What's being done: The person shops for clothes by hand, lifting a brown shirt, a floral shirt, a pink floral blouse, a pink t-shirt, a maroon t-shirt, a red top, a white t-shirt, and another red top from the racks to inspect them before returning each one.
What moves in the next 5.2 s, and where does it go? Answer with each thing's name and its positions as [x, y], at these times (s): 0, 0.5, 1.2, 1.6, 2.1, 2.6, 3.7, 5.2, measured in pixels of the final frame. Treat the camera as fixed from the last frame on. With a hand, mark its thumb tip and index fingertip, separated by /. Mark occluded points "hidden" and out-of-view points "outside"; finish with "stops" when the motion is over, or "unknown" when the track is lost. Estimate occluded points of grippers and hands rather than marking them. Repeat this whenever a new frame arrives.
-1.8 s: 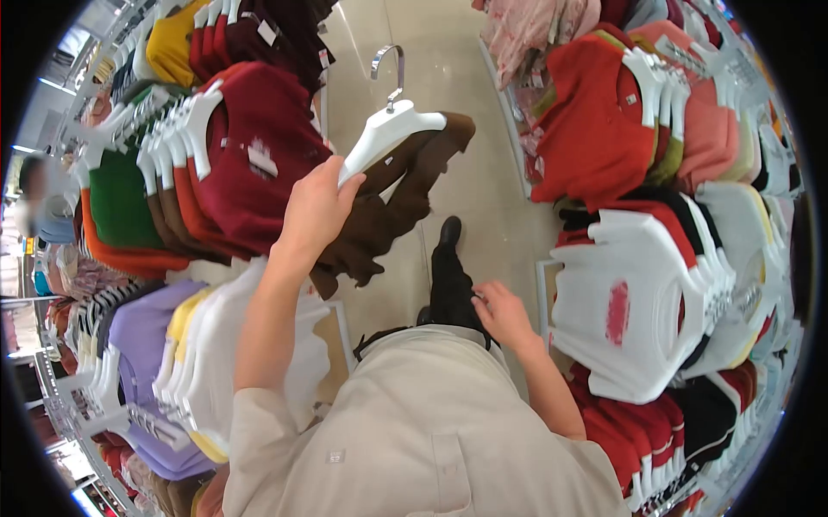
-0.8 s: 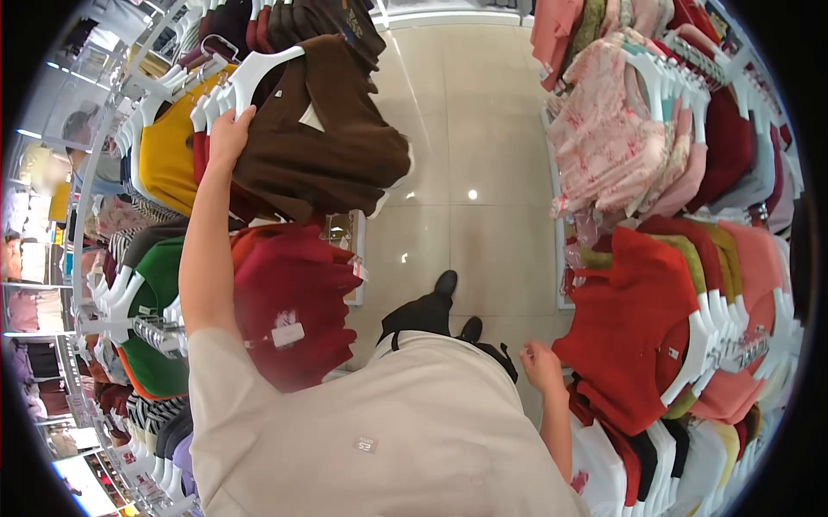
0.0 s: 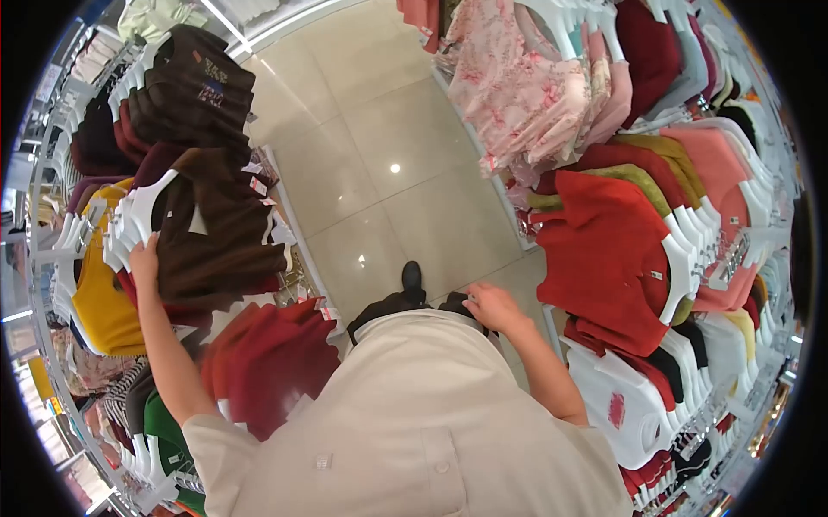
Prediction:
red short-sleeved top on white hanger: [605, 258] [605, 258] [605, 258] [605, 258] [605, 258] [605, 258] [613, 265] [543, 296]
left hand: [152, 233]/[150, 244] [138, 240]/[136, 250] [157, 241]/[151, 247] [163, 227]/[143, 229] [391, 278]/[387, 270] [350, 298]/[347, 302] [631, 228]/[643, 207] [489, 365]/[517, 291]
right hand: [468, 303]/[471, 295] [460, 302]/[463, 292] [467, 312]/[470, 301] [462, 316]/[466, 305] [480, 290]/[480, 291] [493, 362]/[493, 363] [656, 336]/[672, 336] [649, 349]/[645, 338]

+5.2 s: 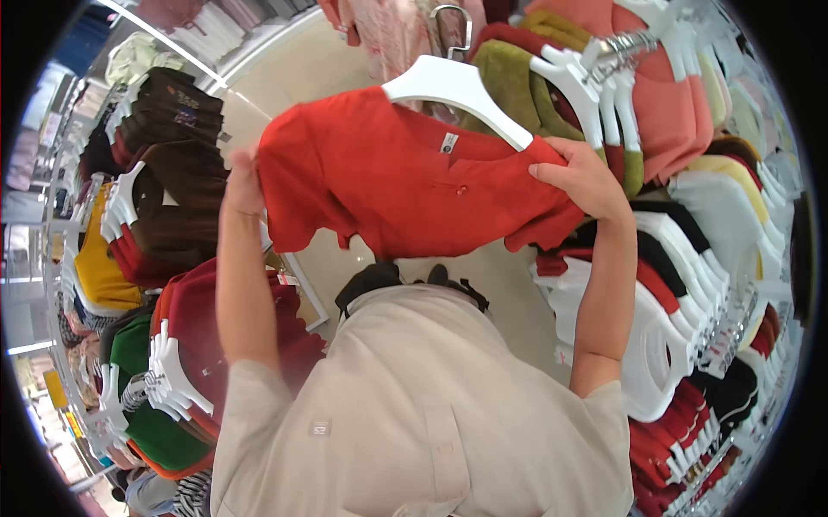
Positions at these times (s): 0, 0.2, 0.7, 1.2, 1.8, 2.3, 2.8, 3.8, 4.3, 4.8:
red short-sleeved top on white hanger: [414, 174] [402, 151] [397, 167] [354, 195] [356, 219] [324, 279] [383, 309] [600, 359] [609, 331] [614, 319]
left hand: [242, 152]/[294, 119] [317, 201]/[352, 194] [291, 267]/[333, 230] [356, 205]/[367, 186] [369, 223]/[372, 208] [367, 302]/[370, 289] [435, 402]/[438, 389] [546, 398]/[543, 392] [459, 407]/[455, 402] [455, 418]/[449, 412]
right hand: [536, 168]/[531, 163] [523, 133]/[520, 132] [502, 102]/[496, 102] [444, 189]/[438, 181] [436, 226]/[431, 212] [382, 341]/[392, 312] [432, 403]/[438, 389] [659, 452]/[673, 442] [668, 402]/[680, 389] [666, 392]/[686, 384]

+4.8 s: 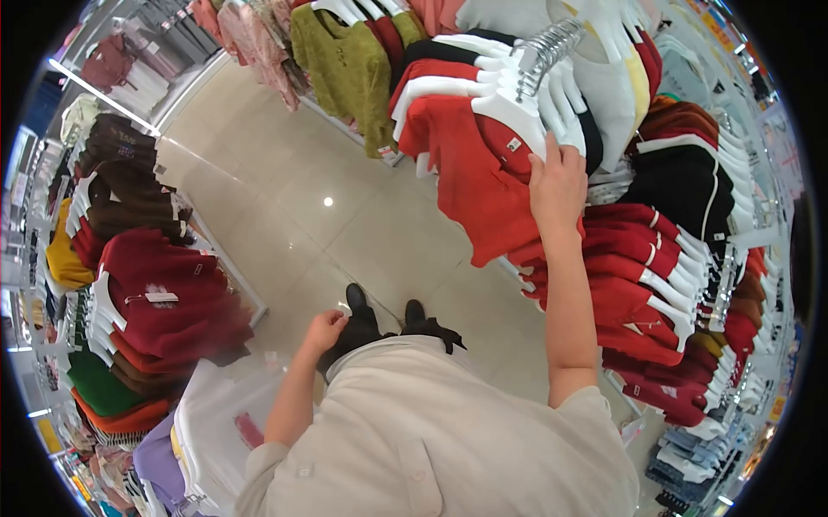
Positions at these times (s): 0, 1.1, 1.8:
left hand: [345, 319]/[342, 317] [332, 367]/[335, 369] [379, 422]/[378, 424]
right hand: [535, 158]/[553, 135] [482, 316]/[482, 319] [503, 407]/[503, 409]

